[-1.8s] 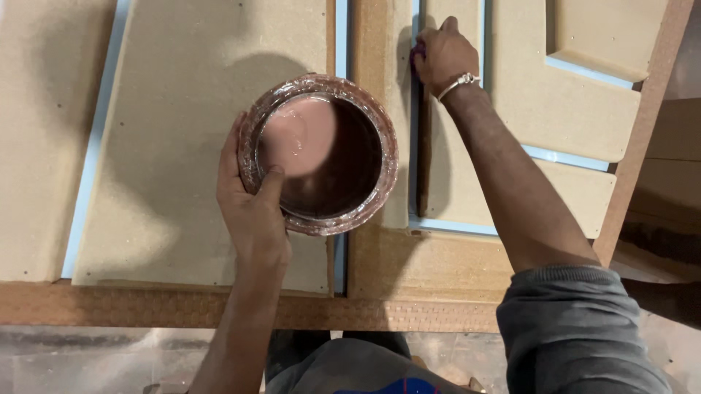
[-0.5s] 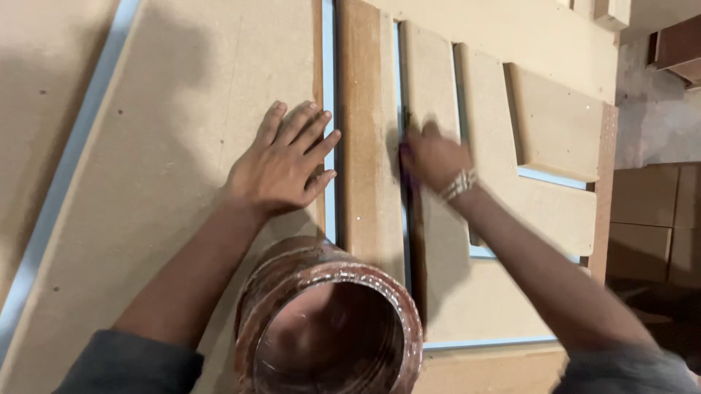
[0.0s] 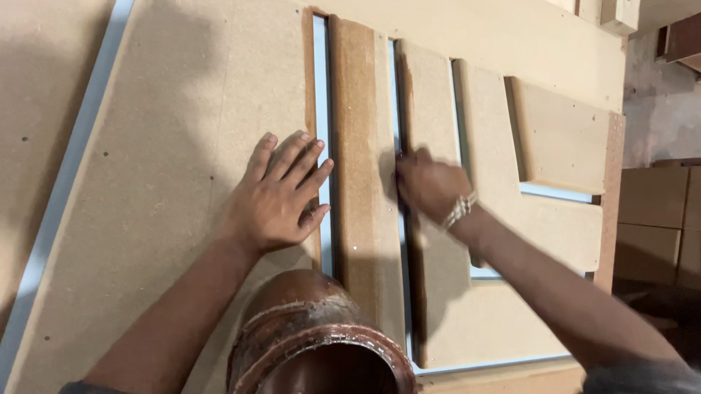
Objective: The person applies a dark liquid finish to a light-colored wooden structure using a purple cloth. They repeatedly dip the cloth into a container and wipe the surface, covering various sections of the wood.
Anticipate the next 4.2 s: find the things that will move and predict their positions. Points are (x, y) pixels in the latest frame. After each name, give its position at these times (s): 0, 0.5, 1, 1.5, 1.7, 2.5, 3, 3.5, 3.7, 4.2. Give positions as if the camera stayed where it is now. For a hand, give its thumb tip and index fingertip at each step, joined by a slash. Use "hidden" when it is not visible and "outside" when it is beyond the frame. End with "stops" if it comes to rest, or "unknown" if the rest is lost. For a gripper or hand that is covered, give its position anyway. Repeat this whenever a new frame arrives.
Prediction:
purple cloth: (402, 175) (404, 66) (411, 53) (404, 56) (415, 44) (455, 258) (270, 350) (358, 393) (362, 364) (397, 349)
left hand: (327, 209)/(329, 156) (327, 204)/(328, 158) (325, 201)/(322, 156) (323, 206)/(321, 157) (323, 204)/(320, 156) (306, 195)/(305, 149) (204, 260)/(223, 241) outside/(217, 388) outside outside/(320, 386)
right hand: (399, 169)/(408, 162) (401, 60)/(410, 55) (406, 45)/(413, 30) (401, 45)/(406, 36) (412, 35)/(416, 20) (469, 270)/(452, 242) (301, 360)/(286, 330) (383, 388)/(342, 358) (394, 359)/(365, 330) (397, 358)/(384, 325)

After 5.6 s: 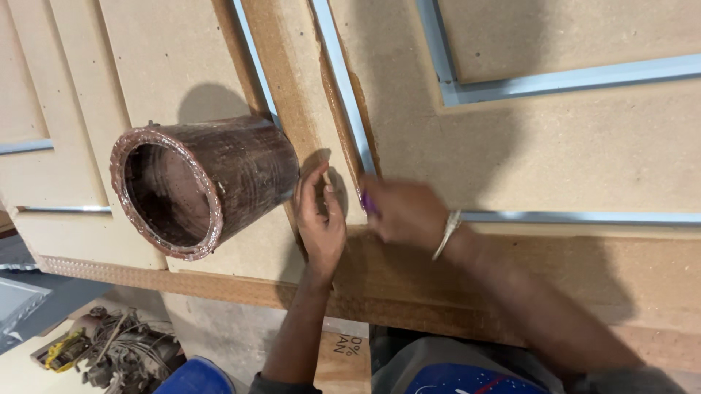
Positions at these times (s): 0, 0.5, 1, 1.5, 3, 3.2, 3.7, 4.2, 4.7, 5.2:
purple cloth: (369, 202) (366, 208) (370, 205) (293, 3) (203, 187) (112, 216) (168, 199) (220, 150) (308, 110) (297, 72)
left hand: (327, 186)/(323, 167) (315, 177)/(314, 159) (313, 150)/(313, 129) (295, 115)/(297, 91) (317, 162)/(304, 134) (321, 187)/(298, 160) (293, 222)/(278, 203) (281, 220)/(274, 203) (278, 149)/(267, 124) (273, 131)/(271, 102)
right hand: (371, 212)/(366, 189) (362, 227)/(363, 218) (373, 236)/(361, 206) (303, 4)/outside (213, 184)/(182, 151) (135, 221)/(123, 196) (159, 188)/(152, 183) (239, 134)/(220, 117) (304, 112)/(299, 82) (296, 87)/(290, 52)

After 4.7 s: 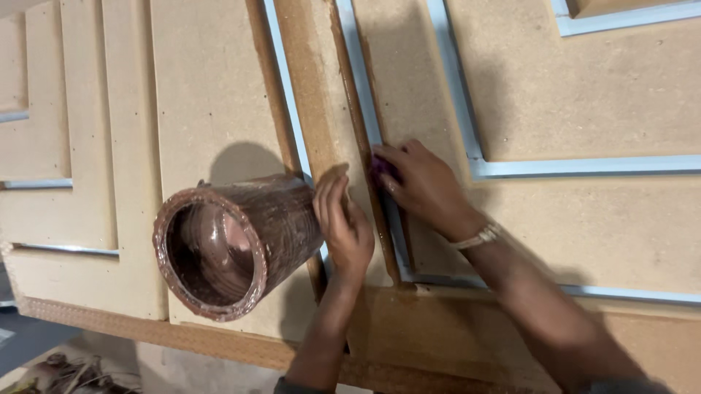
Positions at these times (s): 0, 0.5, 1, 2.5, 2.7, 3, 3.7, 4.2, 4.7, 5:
purple cloth: (382, 169) (372, 134) hidden hidden (384, 26) (411, 102) (416, 114) (439, 207) (520, 266) (480, 272)
left hand: (349, 201)/(343, 178) (358, 188)/(350, 159) (377, 181)/(361, 153) (374, 143)/(347, 117) (371, 142)/(346, 113) (368, 143)/(349, 111) (361, 157)/(348, 127) (366, 167)/(344, 147) (380, 166)/(366, 150) (383, 216)/(367, 191)
right hand: (380, 170)/(376, 143) (369, 146)/(368, 116) unknown

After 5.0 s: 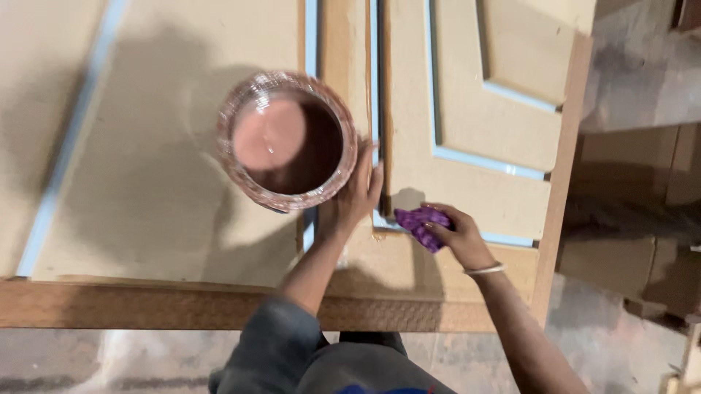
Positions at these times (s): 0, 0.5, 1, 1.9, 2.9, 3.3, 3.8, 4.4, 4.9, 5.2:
purple cloth: (422, 225) (320, 125) (332, 123) (418, 208) (387, 215) (517, 228) (506, 224) (541, 237) (563, 240) (570, 244)
left hand: (379, 164)/(373, 143) (349, 223)/(344, 200) (348, 236)/(345, 219) (357, 211)/(356, 193) (367, 207)/(367, 182) (368, 202)/(369, 178) (379, 208)/(380, 189) (476, 226)/(481, 205) stops
right hand: (427, 224)/(421, 203) (348, 131)/(323, 98) (357, 117)/(315, 92) (415, 214)/(414, 195) (398, 216)/(398, 206) (511, 230)/(515, 220) (511, 225)/(510, 213) (539, 230)/(545, 224) (567, 242)/(580, 232) (569, 246)/(578, 240)

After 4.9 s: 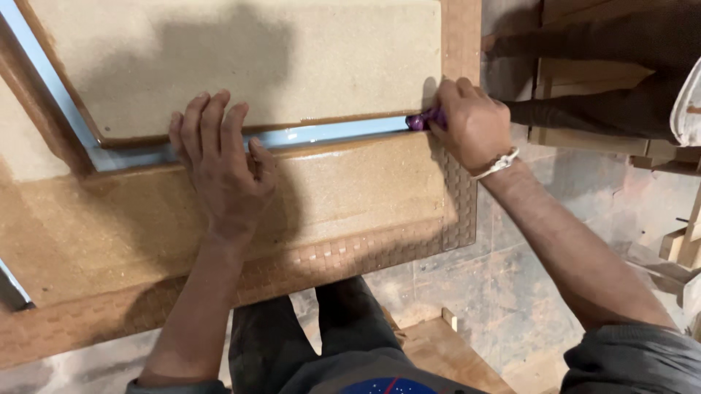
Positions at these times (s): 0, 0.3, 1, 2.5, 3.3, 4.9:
purple cloth: (426, 120) (436, 124) (405, 133) (75, 159) (314, 132) (14, 204)
left hand: (253, 142)/(243, 110) (253, 145)/(243, 113) (248, 154)/(239, 125) outside outside outside
right hand: (433, 122)/(445, 104) (434, 128)/(447, 116) (402, 143)/(398, 128) (65, 199)/(38, 170) (327, 135)/(322, 114) (52, 215)/outside

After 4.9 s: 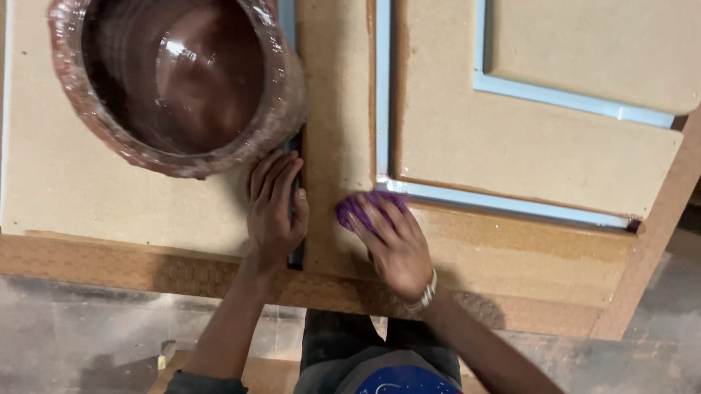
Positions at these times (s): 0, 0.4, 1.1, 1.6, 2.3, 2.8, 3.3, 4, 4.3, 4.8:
brown-stained can of wood finish: (179, 79) (179, 79) (179, 79) (179, 79) (179, 79) (135, 22) (107, 54) (191, 214) stops
purple cloth: (367, 209) hidden hidden outside outside outside (320, 145) (356, 268) (628, 314) (391, 277)
left hand: (299, 188)/(298, 160) (296, 189)/(291, 157) (295, 158)/(292, 141) (282, 127)/(276, 104) (210, 118)/(186, 89) (103, 75)/(27, 25) (95, 120)/outside (159, 285)/(85, 251) (344, 309)/(319, 272) (362, 305)/(353, 268)

